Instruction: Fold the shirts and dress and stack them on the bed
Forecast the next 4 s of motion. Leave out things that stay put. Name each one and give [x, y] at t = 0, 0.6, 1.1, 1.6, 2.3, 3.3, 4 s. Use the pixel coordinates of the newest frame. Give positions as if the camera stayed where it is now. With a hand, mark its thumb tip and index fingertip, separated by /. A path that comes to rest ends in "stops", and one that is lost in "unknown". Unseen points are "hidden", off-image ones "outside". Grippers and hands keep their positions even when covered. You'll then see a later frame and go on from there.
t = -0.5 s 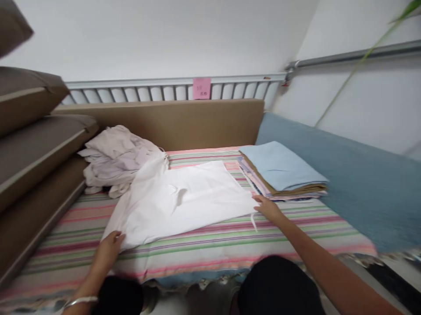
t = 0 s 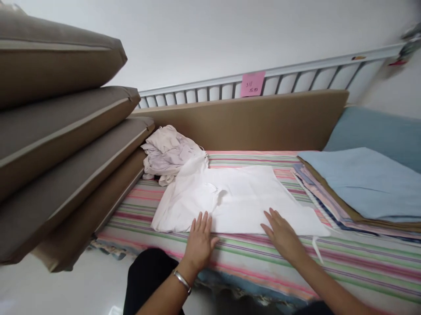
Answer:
white garment with straps: [227, 201] [224, 202] [211, 201] [208, 204] [207, 201] [209, 201] [202, 202]
left hand: [212, 236]/[209, 217] [195, 234]/[194, 218] [186, 213]/[184, 221] [175, 219]/[173, 221] [167, 221]/[172, 220] [194, 229]/[201, 216] [198, 217]/[206, 210]
right hand: [268, 225]/[268, 213] [292, 229]/[301, 219] [231, 197]/[227, 192] [203, 189]/[200, 189] [227, 226]/[220, 227] [220, 226]/[213, 211] [202, 178]/[200, 171]

